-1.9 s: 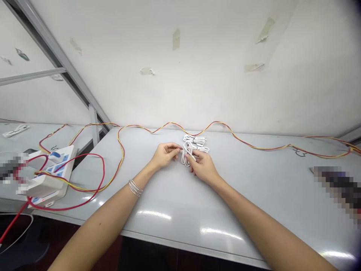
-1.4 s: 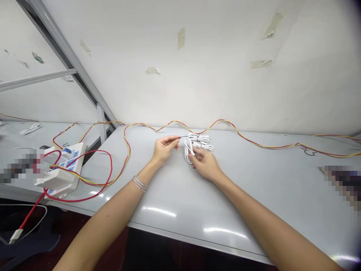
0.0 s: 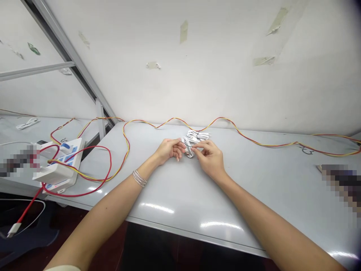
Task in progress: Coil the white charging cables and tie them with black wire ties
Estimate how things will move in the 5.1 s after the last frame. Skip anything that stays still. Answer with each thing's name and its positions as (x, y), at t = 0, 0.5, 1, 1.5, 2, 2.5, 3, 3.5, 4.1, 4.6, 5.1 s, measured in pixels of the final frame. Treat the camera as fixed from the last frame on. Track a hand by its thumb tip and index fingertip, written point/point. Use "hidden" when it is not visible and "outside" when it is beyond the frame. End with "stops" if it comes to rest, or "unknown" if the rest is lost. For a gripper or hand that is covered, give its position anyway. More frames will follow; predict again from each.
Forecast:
left hand: (183, 138)/(185, 148) (184, 143)/(186, 147) (188, 147)/(185, 146) (189, 147)/(185, 145) (189, 146)/(186, 146) (190, 147)/(185, 147) (187, 146)/(182, 148) (187, 147)/(183, 146) (191, 149)/(188, 149) (191, 150)/(186, 149) (189, 147)/(186, 147)

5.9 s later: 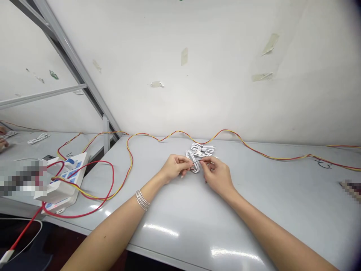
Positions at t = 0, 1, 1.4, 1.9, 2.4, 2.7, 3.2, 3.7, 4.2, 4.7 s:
right hand: (201, 162)/(200, 163) (200, 164)/(198, 159) (197, 166)/(194, 161) (197, 165)/(198, 166) (198, 164)/(197, 164) (199, 164)/(198, 164) (200, 164)/(198, 165) (194, 166)/(195, 168) (194, 171)/(195, 172) (198, 164)/(198, 165)

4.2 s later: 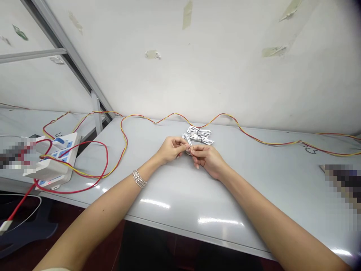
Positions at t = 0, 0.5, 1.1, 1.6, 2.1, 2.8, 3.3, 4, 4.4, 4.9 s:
black wire tie: (190, 148) (190, 147) (189, 143) (172, 136) stops
left hand: (192, 146)/(188, 148) (191, 150)/(190, 150) (190, 147)/(186, 146) (173, 139)/(173, 133) (185, 142)/(182, 149) (183, 143)/(183, 146) (187, 141)/(185, 142) (191, 145)/(189, 145) stops
right hand: (189, 153)/(190, 153) (194, 146)/(194, 147) (195, 146)/(196, 139) (185, 154)/(190, 142) (192, 152)/(189, 150) (192, 149)/(191, 140) (191, 149)/(196, 132) (192, 147)/(195, 137) (194, 146)/(191, 144) (195, 146)/(192, 141)

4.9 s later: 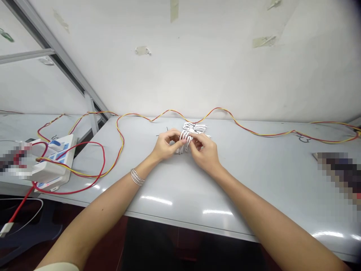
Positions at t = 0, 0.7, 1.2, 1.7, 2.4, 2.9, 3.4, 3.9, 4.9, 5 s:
white charging cable: (184, 142) (188, 140) (191, 137) (191, 135) (187, 138) (188, 138) (188, 139) (186, 140) stops
left hand: (188, 140)/(186, 140) (188, 144)/(189, 137) (188, 144)/(188, 130) (187, 145)/(187, 135) (189, 145)/(186, 137) (189, 143)/(187, 137) (192, 151)/(190, 145) (191, 145)/(188, 146) (188, 138)/(185, 146) (187, 138)/(184, 145)
right hand: (190, 141)/(186, 136) (194, 138)/(190, 135) (200, 133)/(197, 132) (203, 131)/(200, 131) (193, 136)/(192, 137) (193, 138)/(194, 138) (191, 139)/(192, 140) (190, 138)/(191, 137) (193, 135)/(193, 135) (192, 134)/(193, 136)

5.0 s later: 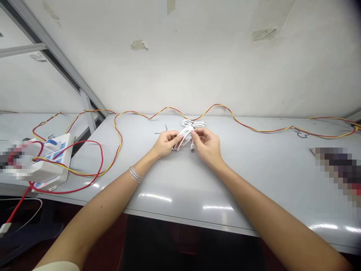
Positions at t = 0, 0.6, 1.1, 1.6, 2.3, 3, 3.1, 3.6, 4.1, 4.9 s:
left hand: (186, 136)/(183, 143) (184, 134)/(180, 141) (185, 136)/(184, 139) (183, 137)/(184, 138) (184, 140)/(185, 136) (185, 139)/(185, 135) (184, 139)/(185, 136) stops
right hand: (190, 131)/(192, 133) (191, 131)/(191, 132) (191, 131)/(192, 132) (185, 136)/(187, 134) (185, 138)/(186, 130) (189, 133)/(189, 135) (191, 132)/(190, 138) (188, 133)/(190, 137) (189, 134)/(190, 134) (191, 132)/(193, 133)

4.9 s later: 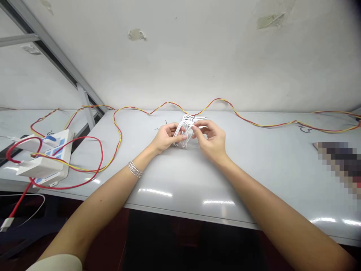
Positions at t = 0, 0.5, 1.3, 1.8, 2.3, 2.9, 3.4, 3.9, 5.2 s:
left hand: (188, 138)/(184, 132) (188, 143)/(186, 133) (190, 139)/(189, 133) (189, 136)/(188, 133) (188, 134)/(186, 132) (188, 134)/(186, 131) (188, 134)/(185, 131) (187, 132)/(183, 129) (193, 139)/(190, 142)
right hand: (192, 127)/(194, 128) (193, 128)/(193, 128) (197, 124)/(198, 126) (198, 124)/(200, 127) (194, 127)/(192, 126) (190, 132)/(191, 121) (191, 131)/(191, 129) (194, 128)/(196, 126) (196, 133)/(186, 124)

